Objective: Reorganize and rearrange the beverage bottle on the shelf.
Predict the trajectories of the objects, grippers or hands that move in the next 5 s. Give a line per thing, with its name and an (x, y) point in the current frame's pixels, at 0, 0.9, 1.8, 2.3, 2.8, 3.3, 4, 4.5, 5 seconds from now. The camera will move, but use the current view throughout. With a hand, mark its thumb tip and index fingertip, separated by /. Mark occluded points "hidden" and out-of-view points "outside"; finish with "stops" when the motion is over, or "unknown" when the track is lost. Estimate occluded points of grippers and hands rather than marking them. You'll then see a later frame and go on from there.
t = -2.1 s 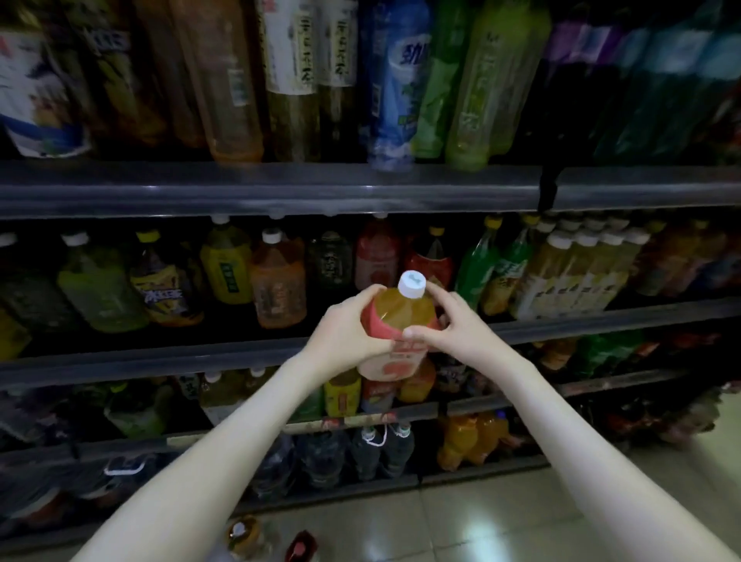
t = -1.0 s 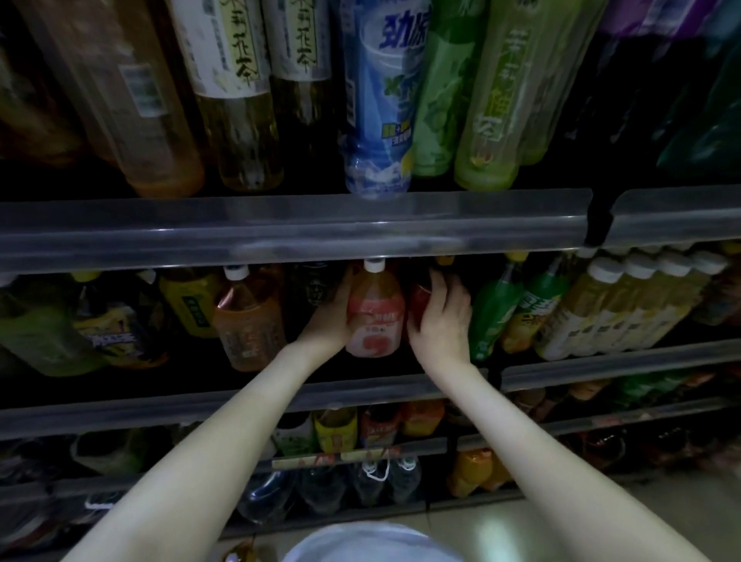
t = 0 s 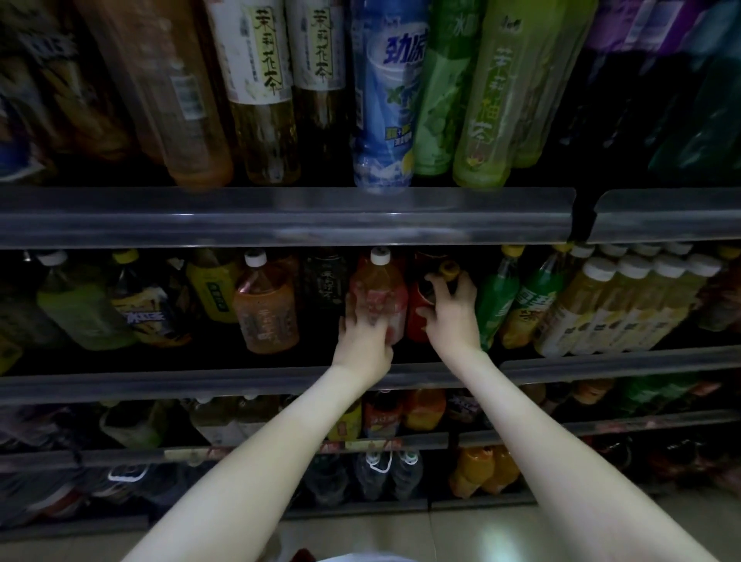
red herbal tea bottle with red cap: (303, 556) (303, 556) (303, 556) outside outside outside outside (34, 481) (81, 443)
left hand: (385, 340)/(388, 293) (416, 424)/(434, 389) outside outside outside/(201, 560) outside outside/(25, 509) (111, 471)/(126, 450) (147, 434)/(160, 428)
right hand: (426, 308)/(428, 277) (461, 388)/(456, 352) (273, 557)/(263, 543) outside outside (152, 523)/(164, 513) (8, 552)/(17, 552) (102, 476)/(111, 471) (145, 437)/(147, 413)

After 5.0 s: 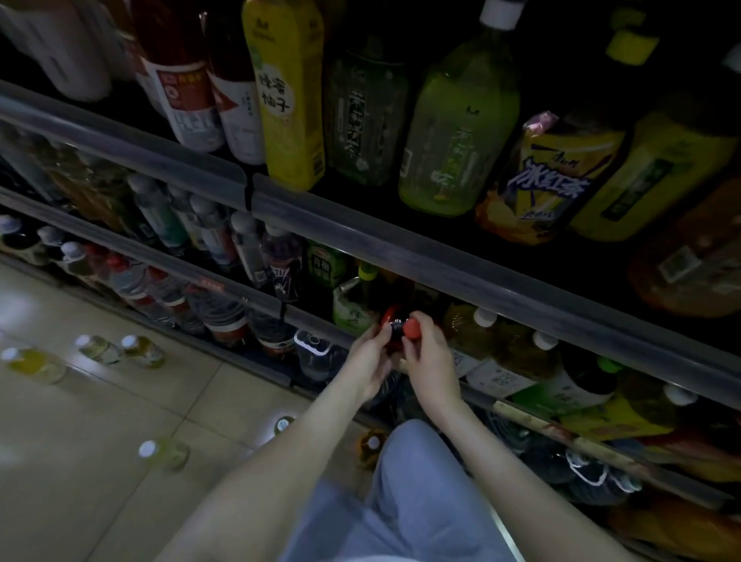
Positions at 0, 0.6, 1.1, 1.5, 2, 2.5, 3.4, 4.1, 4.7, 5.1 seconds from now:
large green tea bottle with green cap: (358, 300) (351, 309) (338, 326) (278, 374) (319, 238) (443, 196) (583, 212) (584, 217) (543, 175) (538, 219)
large jasmine tea bottle with green label and white cap: (367, 114) (367, 114) (367, 114) (367, 114) (367, 114) (367, 114) (367, 114) (367, 114) (381, 65) (382, 88)
large light green drink bottle with white cap: (460, 125) (460, 125) (460, 125) (460, 125) (460, 125) (460, 125) (466, 117) (471, 107) (460, 59) (460, 59)
left hand: (392, 330)/(394, 326) (337, 320)/(326, 290) (316, 358)/(298, 300) (260, 417)/(274, 284) (313, 231)/(311, 88) (348, 39)/(396, 44) (440, 184)/(478, 89) (447, 177)/(521, 80) (390, 98)/outside (391, 114)/(409, 45)
right hand: (406, 337)/(410, 308) (353, 297)/(372, 256) (324, 325)/(331, 313) (210, 313)/(224, 293) (279, 278)/(318, 117) (372, 193)/(508, 60) (564, 216)/(740, 93) (567, 228)/(729, 109) (513, 171)/outside (498, 221)/(664, 95)

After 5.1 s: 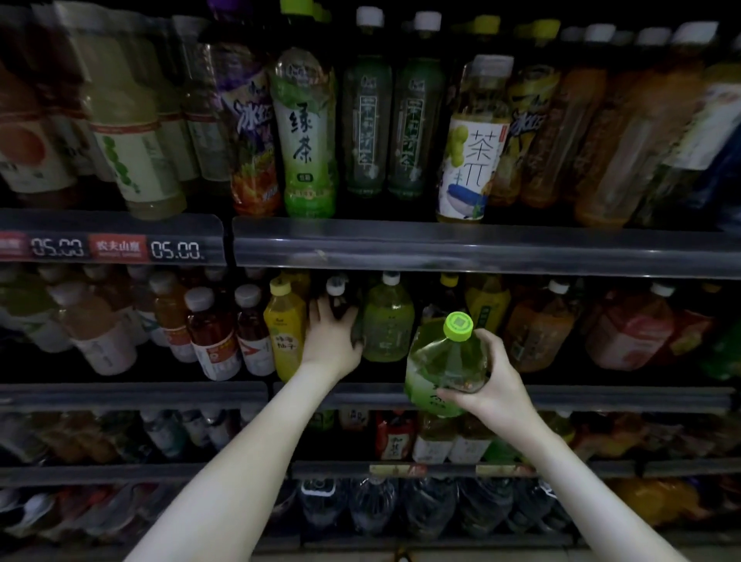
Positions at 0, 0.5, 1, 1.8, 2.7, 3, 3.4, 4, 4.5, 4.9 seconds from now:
large green tea bottle with green cap: (446, 365) (441, 362) (404, 369) (436, 360) (327, 338) (328, 340) (331, 334) (327, 325) (332, 321) (332, 321)
large jasmine tea bottle with green label and white cap: (337, 308) (340, 355) (342, 361) (349, 362) (229, 380) (231, 375) (247, 372) (244, 388) (274, 411) (397, 414)
left hand: (358, 336)/(354, 300) (347, 365)/(336, 340) (369, 426)/(351, 353) (347, 421)/(362, 355) (220, 357)/(185, 336) (227, 350)/(185, 327) (240, 353)/(212, 324) (238, 371)/(219, 337) (273, 396)/(272, 357) (406, 371)/(397, 348)
right hand: (434, 392)/(466, 327) (428, 388)/(461, 329) (392, 389)/(425, 333) (424, 381)/(456, 324) (320, 357)/(341, 306) (323, 357)/(342, 306) (336, 351)/(351, 299) (321, 336)/(345, 284) (271, 383)/(290, 337) (390, 394)/(395, 370)

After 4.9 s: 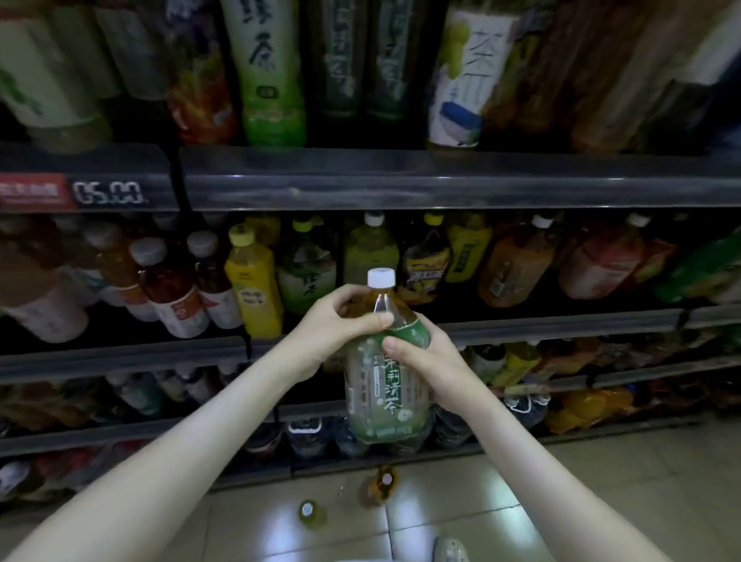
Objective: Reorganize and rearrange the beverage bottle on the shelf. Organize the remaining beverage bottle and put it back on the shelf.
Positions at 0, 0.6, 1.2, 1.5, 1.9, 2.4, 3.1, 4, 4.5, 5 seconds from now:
large jasmine tea bottle with green label and white cap: (387, 363) (547, 315) (614, 289) (597, 269) (565, 264) (556, 259) stops
left hand: (395, 320)/(384, 295) (587, 314)/(533, 276) (589, 290)/(579, 242) (538, 273)/(544, 241) (498, 305)/(513, 274) (510, 279)/(547, 240) (408, 410)/(404, 383) (345, 484)/(334, 466) (372, 500)/(349, 466) (395, 498)/(361, 453)
right hand: (380, 344)/(382, 318) (593, 280)/(572, 259) (644, 259)/(643, 255) (633, 229)/(637, 231) (559, 257)/(585, 224) (548, 275)/(572, 223) (454, 406)/(447, 372) (382, 491)/(368, 474) (379, 483)/(377, 473) (375, 446)/(383, 434)

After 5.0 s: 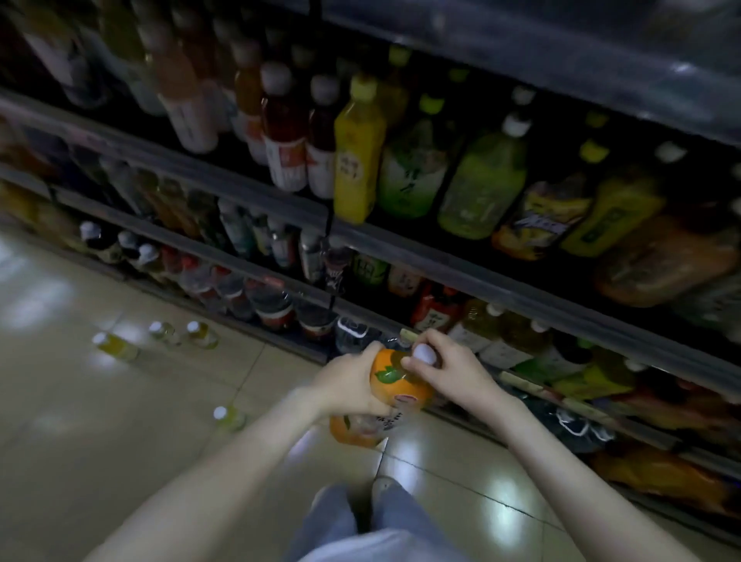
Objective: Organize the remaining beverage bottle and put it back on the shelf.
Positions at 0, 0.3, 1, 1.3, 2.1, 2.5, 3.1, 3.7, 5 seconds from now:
orange-labelled tea bottle with white cap: (383, 394) (391, 388) (391, 297) (390, 304) (389, 294) (396, 295) stops
slim lime green drink bottle with white cap: (327, 398) (327, 398) (327, 398) (327, 398) (327, 398) (327, 398) (322, 398) (262, 361) outside
left hand: (399, 414)/(387, 362) (403, 417)/(406, 353) (384, 319)/(377, 287) (392, 321)/(380, 294) (386, 311)/(364, 285) (301, 392)/(290, 373) (289, 410)/(283, 399) (282, 372)/(270, 360) outside
right hand: (402, 360)/(415, 355) (417, 349)/(435, 351) (393, 308)/(403, 308) (393, 311)/(396, 297) (394, 312)/(394, 274) (336, 378)/(327, 360) (333, 396)/(316, 392) (267, 343)/(267, 328) outside

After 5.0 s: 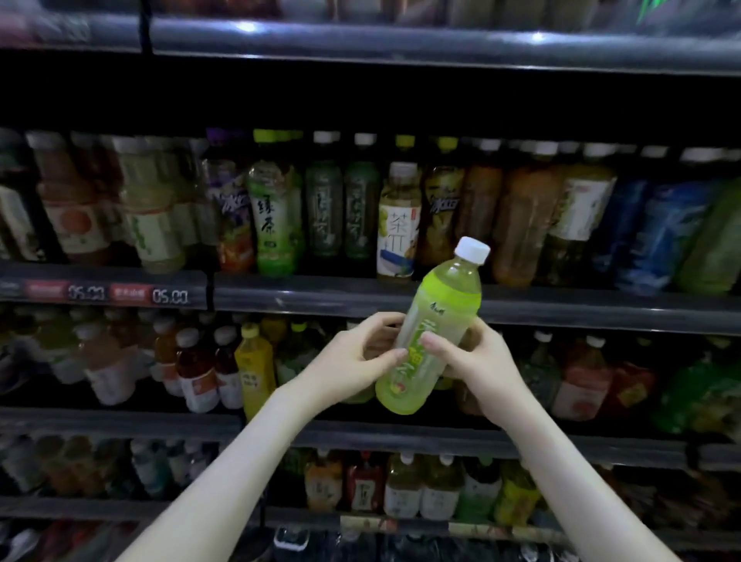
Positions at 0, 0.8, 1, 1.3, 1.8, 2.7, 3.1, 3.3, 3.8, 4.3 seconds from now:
slim lime green drink bottle with white cap: (431, 329) (530, 257) (542, 277) (671, 284) outside outside outside hidden hidden hidden
left hand: (410, 351)/(414, 319) (514, 299)/(505, 251) (532, 318)/(516, 275) (627, 341)/(619, 283) outside outside/(717, 224) (541, 370)/(534, 339) (328, 488)/(310, 458) outside outside
right hand: (419, 338)/(424, 317) (530, 257)/(518, 240) (545, 280)/(533, 259) (621, 317)/(635, 290) outside outside (539, 371)/(526, 353) (341, 472)/(327, 455) outside outside

